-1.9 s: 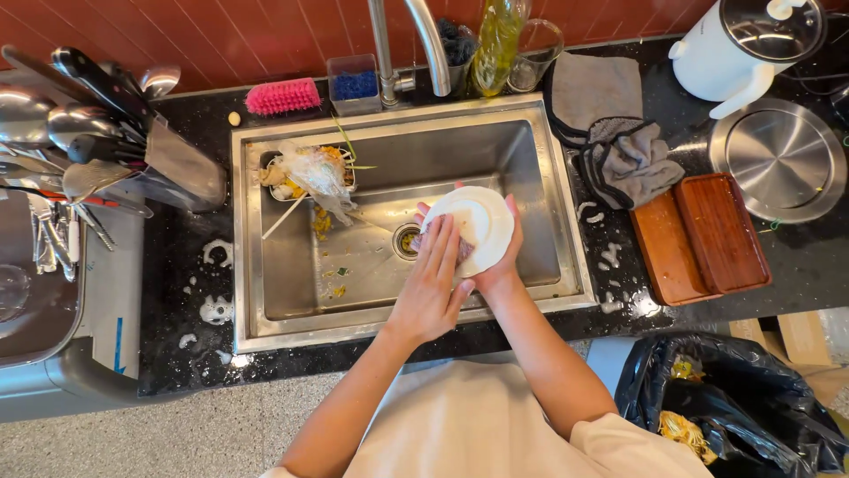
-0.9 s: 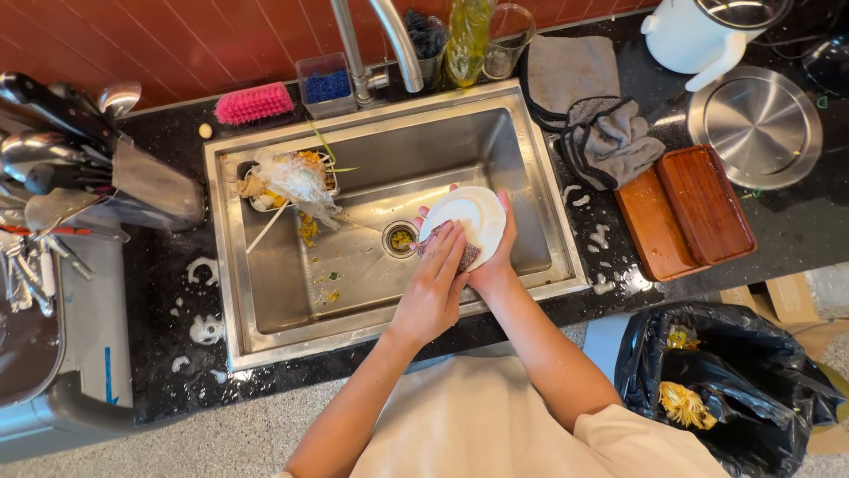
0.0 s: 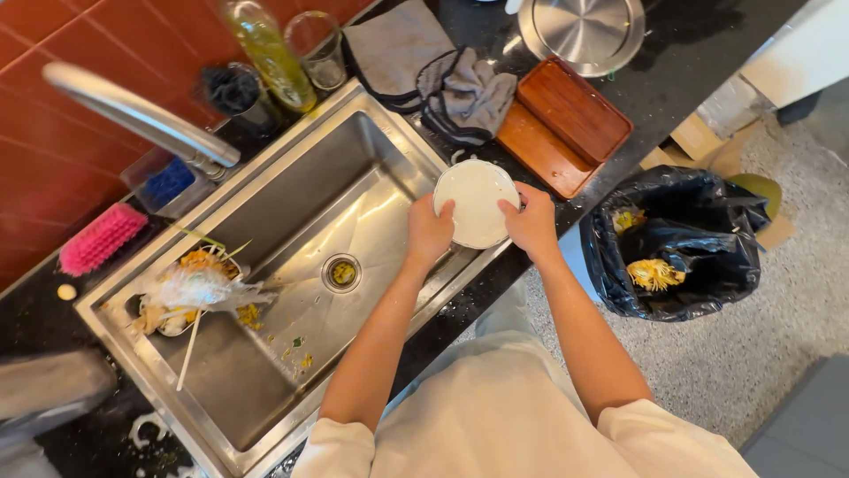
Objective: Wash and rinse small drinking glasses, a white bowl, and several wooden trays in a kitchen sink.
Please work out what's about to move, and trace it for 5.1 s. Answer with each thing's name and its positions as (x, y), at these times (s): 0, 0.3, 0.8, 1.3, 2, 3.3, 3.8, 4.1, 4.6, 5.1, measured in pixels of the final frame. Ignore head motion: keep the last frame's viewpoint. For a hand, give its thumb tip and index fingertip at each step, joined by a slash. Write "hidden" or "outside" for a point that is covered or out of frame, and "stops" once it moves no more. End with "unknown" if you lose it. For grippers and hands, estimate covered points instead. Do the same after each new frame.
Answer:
small white bowl: (476, 203) (490, 195) stops
pink scrubbing cloth: hidden hidden (433, 182) (425, 196) (338, 228) (309, 233) (311, 214) (329, 197) (374, 265) (338, 197)
dark brown wooden tray: (574, 109) (574, 109) (574, 109) (569, 108) (409, 223) (341, 237) (361, 257) (366, 250) (362, 212) (363, 261)
left hand: (450, 203)/(449, 199) (469, 190)/(455, 192) (452, 180)/(435, 184) (418, 185)/(410, 186) (348, 216)/(347, 209) (332, 265)/(322, 233) (334, 234)/(327, 215) (338, 217)/(331, 197) (368, 290)/(370, 265) (335, 210)/(336, 203)
right hand: (501, 203)/(505, 184) (513, 197)/(525, 174) (540, 174)/(555, 158) (566, 160)/(615, 86) (432, 272)/(448, 183) (365, 209)/(327, 232) (374, 228)/(343, 242) (381, 217)/(345, 226) (386, 190)/(338, 218) (371, 228)/(342, 241)

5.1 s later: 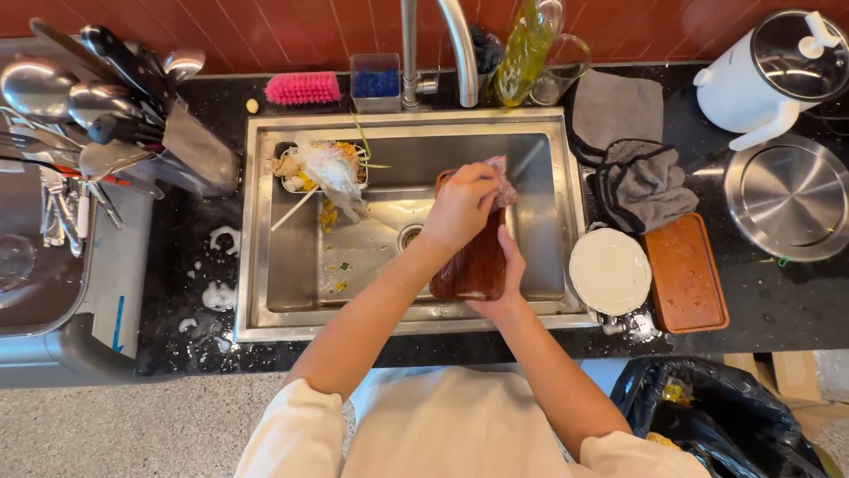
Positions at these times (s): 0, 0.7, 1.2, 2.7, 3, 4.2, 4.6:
pink scrubbing cloth: (500, 183) (469, 172) (463, 224) (450, 217) (444, 225) (410, 237) (487, 228)
dark brown wooden tray: (472, 244) (451, 245) (486, 213) (470, 248) (479, 224) (470, 248) (502, 251)
left hand: (489, 191)/(494, 186) (460, 182)/(467, 180) (454, 226)/(454, 222) (435, 222)/(457, 211) (433, 229)/(435, 216) (398, 245)/(404, 220) (471, 238)/(479, 211)
right hand: (503, 225)/(468, 217) (482, 221)/(446, 213) (513, 210)/(475, 200) (507, 231)/(495, 209) (482, 230)/(489, 210) (530, 228)/(517, 204) (518, 245)/(516, 225)

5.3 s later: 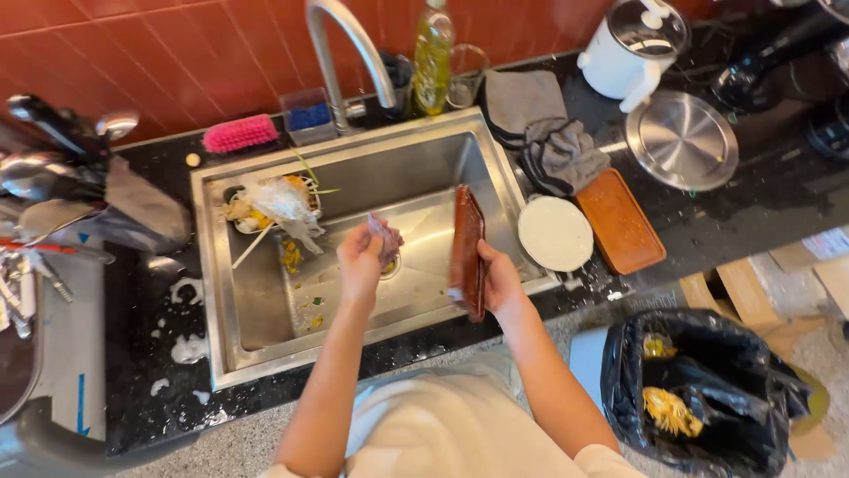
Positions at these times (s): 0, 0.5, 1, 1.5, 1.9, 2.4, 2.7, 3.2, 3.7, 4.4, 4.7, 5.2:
pink scrubbing cloth: (385, 239) (371, 316) (528, 246) (580, 252) (614, 256) (653, 260) (635, 271) (612, 209) (469, 236) (386, 190) (394, 193) (424, 218)
dark brown wooden tray: (467, 252) (479, 243) (586, 278) (677, 319) (668, 304) (647, 274) (666, 260) (681, 253) stops
light brown wooden tray: (620, 222) (620, 222) (620, 222) (618, 219) (625, 216) (640, 204) (642, 212) (669, 218) (446, 208) (430, 213) (429, 217) (414, 195)
left hand: (379, 235)/(385, 223) (367, 316)/(373, 301) (547, 254)/(543, 251) (620, 274)/(620, 274) (627, 265)/(632, 265) (633, 255)/(659, 244) (627, 257)/(642, 257) (619, 232)/(637, 216) (462, 266)/(472, 237) (397, 229)/(391, 195) (394, 216)/(387, 184) (416, 244)/(412, 226)
right hand: (482, 242)/(463, 242) (472, 221)/(439, 239) (642, 271)/(646, 253) (745, 320)/(762, 307) (730, 301)/(743, 288) (691, 274)/(696, 276) (702, 262)/(699, 259) (694, 263)/(701, 251) (486, 239)/(484, 209) (456, 246)/(451, 196) (460, 245)/(454, 198) (452, 236)/(452, 188)

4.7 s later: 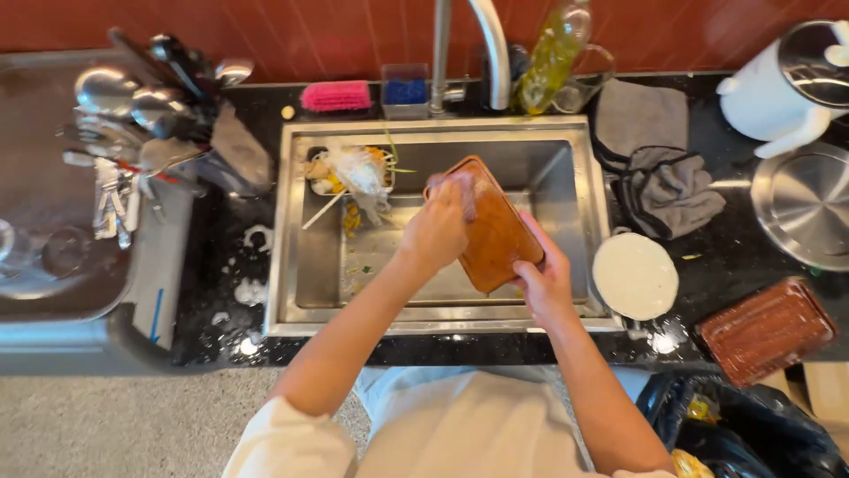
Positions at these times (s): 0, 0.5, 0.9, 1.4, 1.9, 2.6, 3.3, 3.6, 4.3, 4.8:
pink scrubbing cloth: (460, 193) (484, 226) (498, 217) (493, 232) (476, 235) (446, 192) (492, 215) (450, 205) (495, 264) (491, 238)
light brown wooden tray: (490, 226) (480, 200) (507, 185) (513, 200) (504, 207) (485, 247) (467, 264) (476, 241) (477, 306) (517, 260)
left hand: (455, 217)/(456, 182) (470, 250)/(470, 230) (489, 238)/(488, 219) (466, 238)/(472, 222) (481, 240)/(466, 265) (440, 199)/(432, 203) (473, 237)/(497, 226) (448, 212)/(451, 213) (477, 255)/(490, 256) (492, 241)/(499, 238)
right hand: (515, 265)/(522, 214) (509, 253)/(523, 203) (528, 236)/(555, 194) (536, 243)/(557, 213) (517, 259)/(545, 227) (512, 295)/(527, 251) (514, 230)/(521, 192) (489, 259)/(497, 241) (488, 277)/(489, 272) (523, 270)/(544, 250)

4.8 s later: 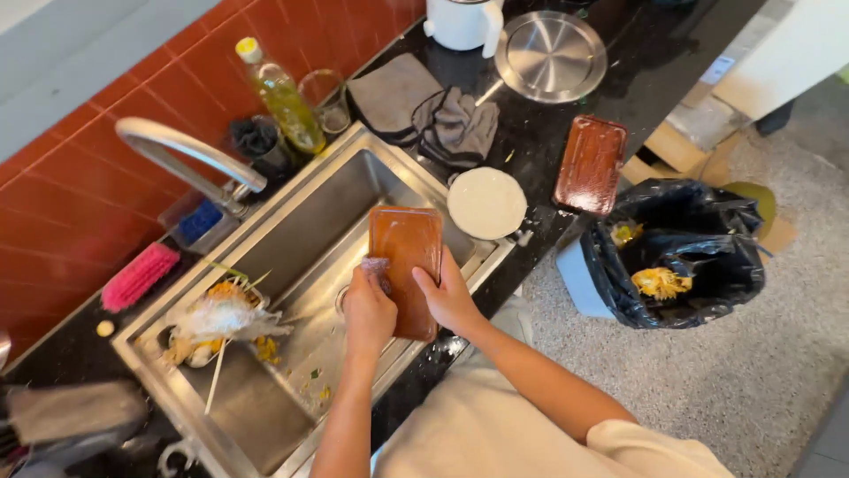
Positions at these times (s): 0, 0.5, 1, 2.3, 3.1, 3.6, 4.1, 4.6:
pink scrubbing cloth: (375, 270) (470, 189) (415, 222) (200, 223) stops
light brown wooden tray: (406, 270) (482, 253) (500, 255) (355, 232) (330, 253) (349, 228) (348, 265) (335, 248)
left hand: (373, 275)/(377, 267) (466, 186)/(475, 175) (418, 221)/(419, 212) (300, 209)/(293, 202) (316, 247)/(289, 242) (355, 224)/(327, 215) (299, 264)/(289, 267) (315, 255)/(308, 248)
right hand: (413, 275)/(415, 246) (495, 247)/(497, 220) (511, 244)/(506, 228) (366, 218)/(358, 211) (334, 234)/(325, 244) (358, 220)/(331, 234) (361, 242)/(357, 254) (366, 207)/(356, 246)

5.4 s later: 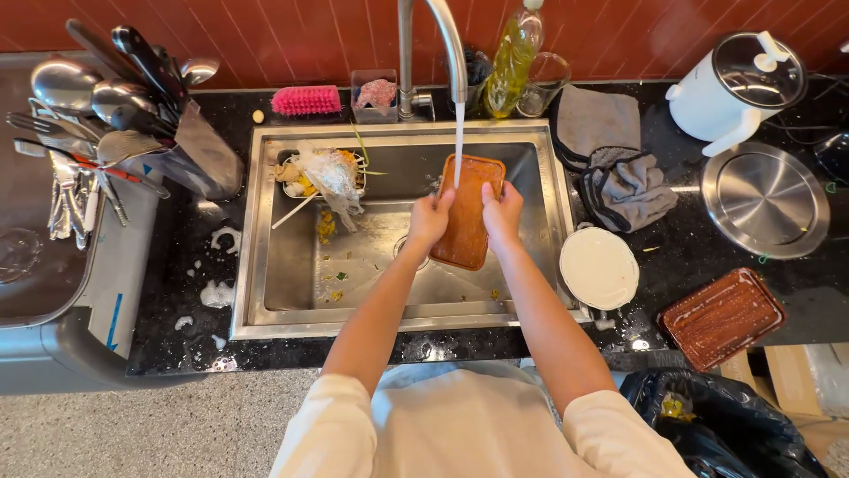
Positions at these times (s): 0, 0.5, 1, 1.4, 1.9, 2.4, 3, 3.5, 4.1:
small white bowl: (598, 268) (598, 268) (598, 268) (598, 268) (598, 268) (598, 268) (592, 270) (594, 268) (494, 194)
light brown wooden tray: (467, 212) (468, 195) (451, 193) (472, 193) (466, 201) (475, 230) (484, 241) (501, 249) (405, 234)
left hand: (452, 198)/(446, 206) (444, 186)/(444, 186) (446, 176)/(431, 188) (457, 201)/(458, 185) (461, 180)/(440, 198) (475, 232)/(478, 225) (477, 243)/(476, 228) (491, 249)/(494, 241) (399, 237)/(399, 226)
right hand: (487, 182)/(485, 181) (490, 183)/(489, 191) (467, 187)/(465, 190) (494, 179)/(480, 195) (484, 199)/(479, 192) (494, 228)/(482, 229) (630, 292)/(644, 304) (624, 285)/(620, 291) (525, 196)/(524, 195)

